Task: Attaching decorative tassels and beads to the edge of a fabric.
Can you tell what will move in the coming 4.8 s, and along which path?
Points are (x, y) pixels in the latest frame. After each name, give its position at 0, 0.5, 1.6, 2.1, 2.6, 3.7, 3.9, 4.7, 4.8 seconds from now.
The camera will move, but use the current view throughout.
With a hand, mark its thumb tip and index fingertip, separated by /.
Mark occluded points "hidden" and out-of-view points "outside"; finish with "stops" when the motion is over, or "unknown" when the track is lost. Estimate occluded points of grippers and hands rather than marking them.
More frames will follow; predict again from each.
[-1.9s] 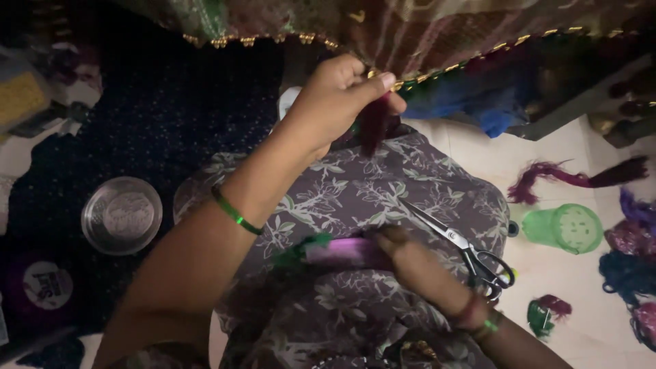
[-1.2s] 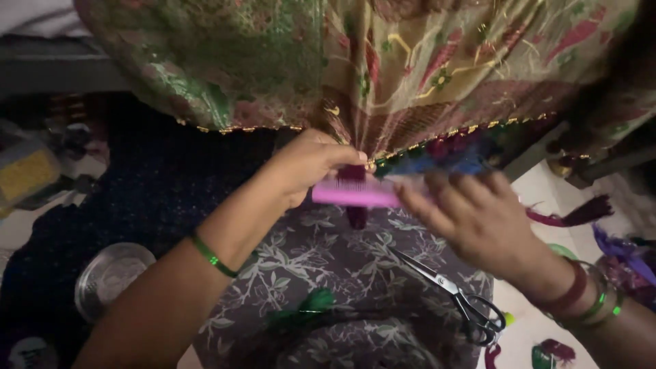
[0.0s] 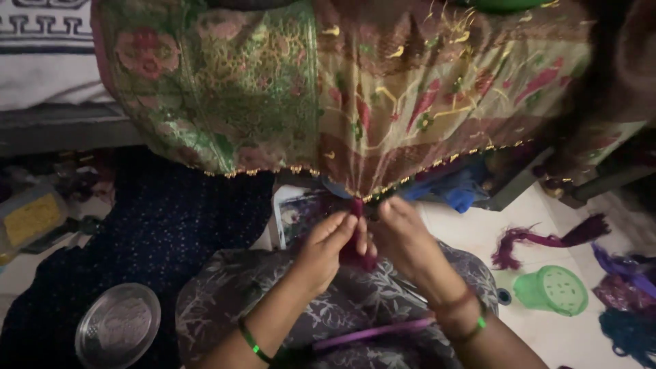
brown and green saree with beaded edge: (348, 103) (347, 118) (333, 112) (340, 114) (345, 111) (334, 110) stops
maroon tassel thread bundle: (358, 236) (350, 241) hidden (353, 229) (345, 243) hidden hidden hidden hidden
thin gold tying thread: hidden hidden (438, 96) (408, 42) (364, 226) (359, 242) (373, 246) hidden hidden
left hand: (348, 219)/(362, 229) (360, 210)/(364, 222) (339, 211)/(334, 212) (346, 209)/(352, 209) (353, 213)/(362, 219) (340, 209)/(350, 210) (340, 204)/(352, 209) (327, 203)/(335, 202) (331, 203)/(340, 203)
right hand: (385, 211)/(372, 209) (369, 223)/(353, 240) (480, 169)/(482, 157) (412, 57)/(418, 51) (355, 251)/(355, 241) (366, 253)/(366, 253) (387, 261)/(386, 263) (426, 255)/(421, 260) (425, 258)/(418, 262)

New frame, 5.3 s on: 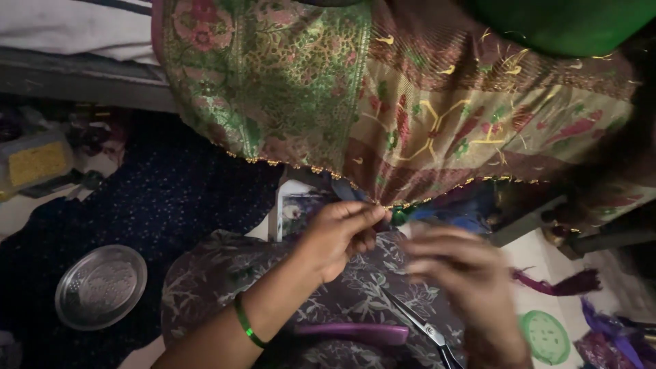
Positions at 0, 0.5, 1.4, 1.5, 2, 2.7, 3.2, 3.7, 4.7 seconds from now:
brown and green saree with beaded edge: (384, 108) (386, 106) (405, 97) (406, 94) (401, 97) (403, 102) stops
maroon tassel thread bundle: hidden (378, 223) (370, 224) (369, 222) (362, 217) (353, 208) (345, 210) (371, 218) (367, 215)
thin gold tying thread: hidden (384, 262) (353, 172) (350, 166) (358, 181) (371, 203) (368, 220) (365, 235) (378, 199)
left hand: (377, 209)/(384, 218) (375, 207)/(385, 216) (381, 212)/(376, 206) (375, 211)/(371, 204) (364, 209)/(367, 196) (362, 210)/(358, 201) (357, 209)/(353, 206) (361, 216)/(363, 210) (361, 205)/(364, 204)
right hand: (420, 265)/(415, 244) (401, 288)/(398, 245) (393, 208)/(365, 193) (380, 200)/(355, 187) (361, 184)/(354, 171) (385, 230)/(370, 214) (365, 198)/(364, 181) (389, 249)/(386, 240) (392, 190)/(394, 177)

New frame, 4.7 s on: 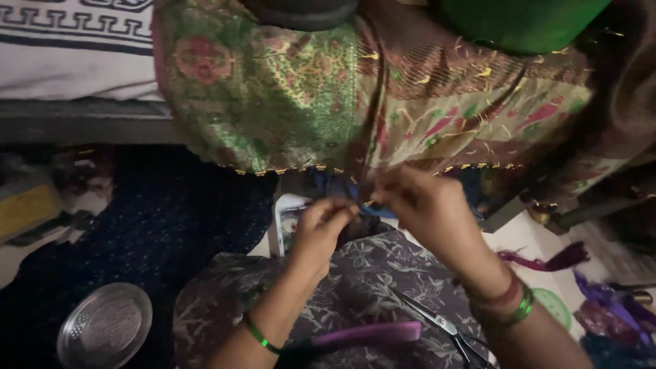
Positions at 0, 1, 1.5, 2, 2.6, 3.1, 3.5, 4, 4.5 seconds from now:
brown and green saree with beaded edge: (379, 113) (376, 117) (373, 112) (366, 115) (369, 113) (372, 114) (376, 117) (366, 117) (362, 118)
maroon tassel thread bundle: (359, 220) (375, 228) (371, 232) (372, 225) (369, 229) (381, 216) (372, 231) stops
thin gold tying thread: (367, 204) (368, 216) (370, 209) hidden hidden (374, 215) (379, 216) (369, 214) (369, 214)
left hand: (351, 212)/(355, 210) (366, 225)/(358, 223) (369, 229)/(365, 224) (361, 228)/(361, 225) (359, 227)/(360, 224) (378, 241)/(377, 231) (355, 219)/(369, 197) (351, 219)/(351, 206) (350, 206)/(343, 210)
right hand: (380, 195)/(379, 182) (377, 216)/(375, 219) (376, 217)/(378, 215) (381, 226)/(373, 212) (378, 227)/(375, 214) (386, 222)/(388, 218) (388, 227)/(389, 218) (388, 222)/(387, 216) (395, 235)/(376, 223)

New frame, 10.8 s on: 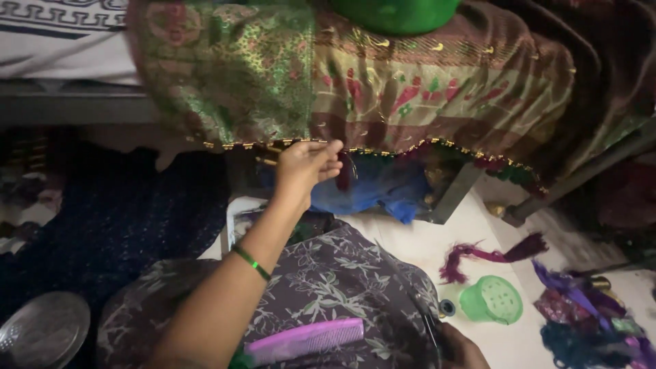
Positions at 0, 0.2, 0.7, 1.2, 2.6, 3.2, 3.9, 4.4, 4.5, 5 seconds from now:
black-handled scissors: (430, 330) (418, 301) (437, 274) (405, 235) (383, 172) (386, 178) (376, 290) stops
brown and green saree with beaded edge: (348, 87) (348, 85) (348, 85) (347, 87) (349, 80) (349, 80) (349, 80) (375, 96) (371, 97) (353, 93)
maroon tassel thread bundle: (344, 172) (334, 186) (339, 175) (341, 172) (340, 189) (338, 192) (344, 231) (365, 225) (364, 224) (375, 198)
left hand: (335, 145)/(334, 151) (339, 155)/(339, 156) (342, 167)/(342, 169) (333, 165)/(332, 166) (344, 177)/(351, 180) (340, 177)/(344, 180) (333, 209)/(344, 213) (351, 172)/(350, 166) (351, 168)/(352, 169) (348, 186)/(347, 184)
right hand: (431, 357)/(426, 321) (430, 346)/(426, 314) (440, 317)/(443, 306) (428, 271)/(431, 275) (417, 215)/(419, 180) (425, 223)/(426, 201) (351, 286)/(348, 259) (357, 227)/(358, 221) (361, 225)/(364, 222) (368, 199)/(366, 213)

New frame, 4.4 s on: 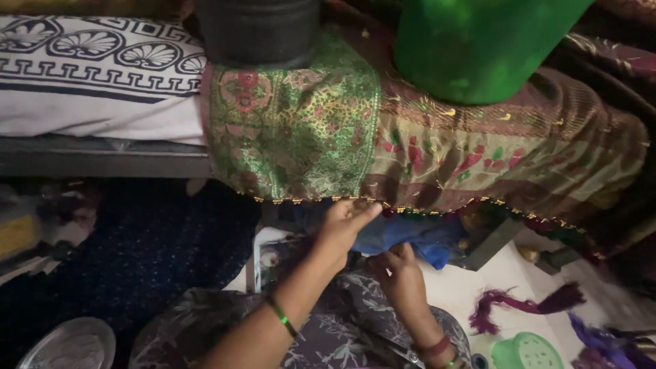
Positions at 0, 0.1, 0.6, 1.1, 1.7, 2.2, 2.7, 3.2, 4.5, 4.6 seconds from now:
brown and green saree with beaded edge: (405, 149) (401, 149) (386, 150) (384, 147) (382, 146) (389, 145) (387, 148) (387, 153) (405, 168) (412, 185)
maroon tassel thread bundle: (384, 263) (384, 262) (396, 237) (373, 227) (365, 224) (395, 205) (367, 233) (367, 239) (358, 237) (360, 229)
left hand: (374, 210)/(372, 204) (374, 206)/(375, 206) (370, 226)/(369, 224) (372, 230)/(351, 237) (366, 207)/(368, 197) (373, 223)/(374, 227) (363, 227)/(374, 232) (365, 228)/(360, 225) (354, 209)/(359, 211) (354, 208)/(360, 212)
right hand: (376, 265)/(377, 259) (381, 263)/(384, 261) (390, 238)/(386, 252) (375, 225)/(377, 212) (405, 195)/(413, 186) (446, 176)/(453, 167) (388, 252)/(376, 243) (377, 227)/(362, 231) (427, 293)/(423, 292) (522, 309)/(515, 304)

